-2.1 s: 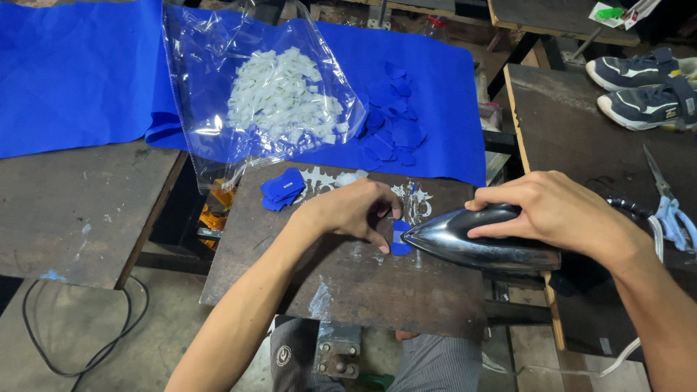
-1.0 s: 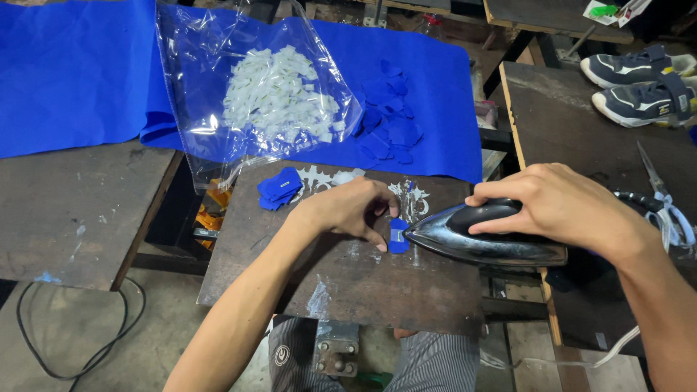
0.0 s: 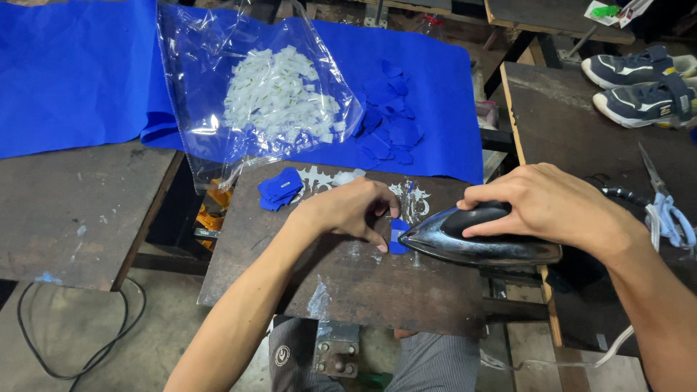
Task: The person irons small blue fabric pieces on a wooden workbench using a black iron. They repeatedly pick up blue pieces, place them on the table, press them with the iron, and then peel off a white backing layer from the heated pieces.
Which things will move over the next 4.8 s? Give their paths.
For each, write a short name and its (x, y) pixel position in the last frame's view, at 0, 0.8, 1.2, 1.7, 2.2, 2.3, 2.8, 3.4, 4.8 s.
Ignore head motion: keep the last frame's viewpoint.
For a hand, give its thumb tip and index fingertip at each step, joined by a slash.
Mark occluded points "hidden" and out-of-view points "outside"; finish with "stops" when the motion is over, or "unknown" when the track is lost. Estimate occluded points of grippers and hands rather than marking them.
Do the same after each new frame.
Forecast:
black clothes iron: (480, 236) (483, 232) (486, 233) (483, 238) (480, 238) (481, 238) (481, 239) (484, 235) (588, 216)
left hand: (384, 256)/(392, 219) (385, 256)/(393, 218) (386, 256)/(395, 218) (386, 255)/(394, 218) (385, 253)/(394, 221) (385, 253)/(394, 221) (386, 254)/(395, 221) (386, 254)/(395, 222) (400, 264)/(429, 230)
right hand: (467, 234)/(471, 214) (466, 228)/(473, 209) (471, 232)/(476, 210) (471, 235)/(472, 212) (469, 236)/(473, 213) (470, 235)/(474, 214) (470, 238)/(475, 218) (470, 233)/(474, 213) (607, 205)/(635, 181)

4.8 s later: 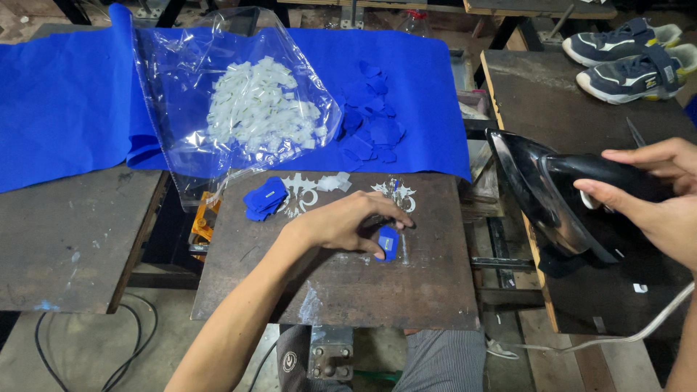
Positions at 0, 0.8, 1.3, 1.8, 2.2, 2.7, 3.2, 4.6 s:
black clothes iron: (568, 198) (555, 202) (509, 228) (486, 233) (478, 235) (462, 234) (458, 231) (467, 220)
small blue fabric piece: (388, 243) (379, 254) (389, 231) (386, 237) stops
small translucent white backing film: (387, 243) (378, 256) (387, 228) (384, 236) (386, 238) stops
left hand: (386, 263)/(412, 227) (383, 255)/(395, 247) (386, 207)/(401, 204) (379, 224)/(388, 209) (378, 227)/(385, 210) (379, 229)/(381, 213) (372, 229)/(380, 214) (380, 229)/(377, 214)
right hand: (585, 186)/(611, 159) (570, 188)/(593, 162) (526, 232)/(529, 197) (496, 238)/(492, 207) (479, 237)/(477, 207) (455, 236)/(460, 213) (449, 235)/(455, 214) (481, 224)/(482, 201)

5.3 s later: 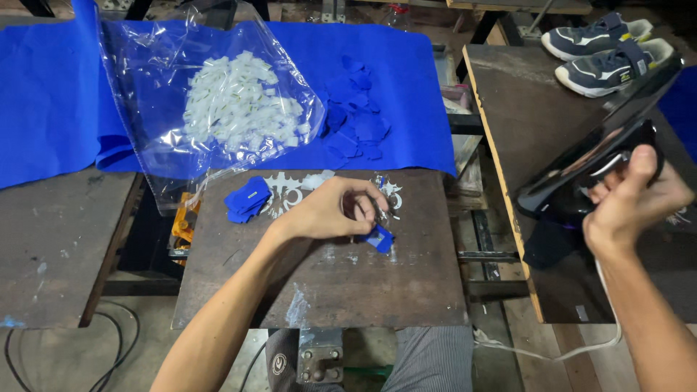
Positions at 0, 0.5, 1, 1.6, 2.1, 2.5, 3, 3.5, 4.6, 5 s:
black clothes iron: (597, 155) (607, 166) (597, 175) stops
small blue fabric piece: (379, 238) (382, 242) (382, 242) (384, 234) (376, 241) (380, 236) (383, 213) (386, 218) (396, 199) (397, 197)
small translucent white backing film: (376, 238) (382, 241) (382, 241) (383, 233) (374, 239) (378, 234) (381, 212) (386, 217) (390, 199) (393, 191)
left hand: (369, 227)/(386, 215) (379, 227)/(382, 211) (379, 226)/(382, 212) (378, 219)/(388, 196) (383, 224)/(392, 197) (388, 218)/(392, 187) (378, 220)/(383, 182) (388, 227)/(400, 203) (393, 207)/(395, 194) (392, 203)/(393, 196)
right hand: (643, 147)/(634, 176) (640, 177)/(622, 201) outside/(669, 206) (403, 206)/(396, 214) (387, 233)/(379, 235) (386, 233)/(381, 227) (397, 215)/(391, 209) (398, 214)/(394, 214) (401, 207)/(393, 199) (402, 207)/(394, 199)

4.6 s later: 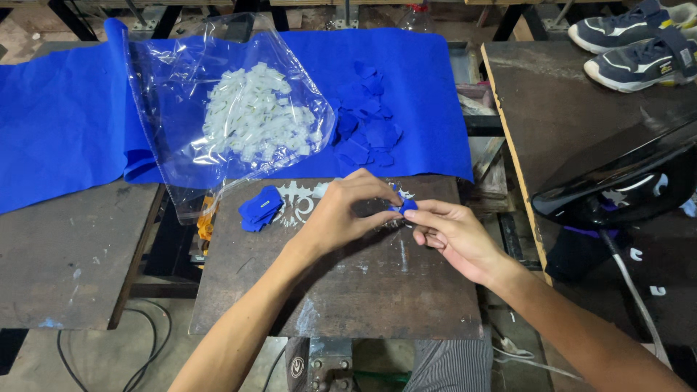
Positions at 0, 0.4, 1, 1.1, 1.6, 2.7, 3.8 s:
small translucent white backing film: (399, 208) (400, 201) (398, 203) (398, 204) (394, 204) (324, 189) hidden
left hand: (400, 218)/(402, 204) (399, 213)/(399, 207) (401, 211)/(398, 207) (400, 211)/(398, 208) (395, 207)/(395, 205) (315, 184)/(321, 176) (390, 219)/(383, 218)

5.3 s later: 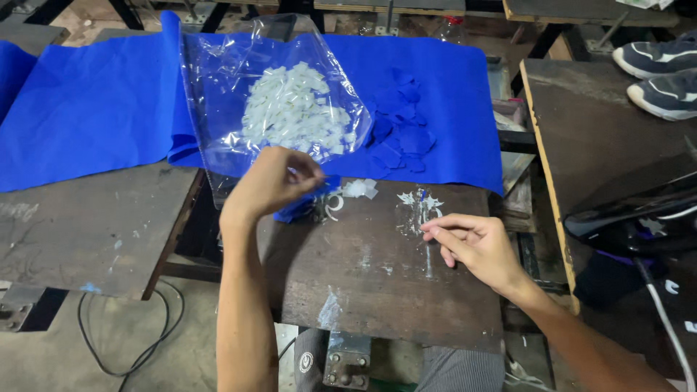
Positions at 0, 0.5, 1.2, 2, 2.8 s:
small blue fabric piece: (323, 185) (297, 195) (294, 197) hidden hidden
left hand: (323, 186)/(324, 182) (288, 197)/(289, 190) (292, 186)/(293, 185) (337, 160)/(336, 160) (339, 157)/(339, 158)
right hand: (435, 230)/(425, 223) (436, 230)/(424, 224) (437, 230)/(424, 225) (439, 229)/(427, 221) (418, 153)/(415, 136)

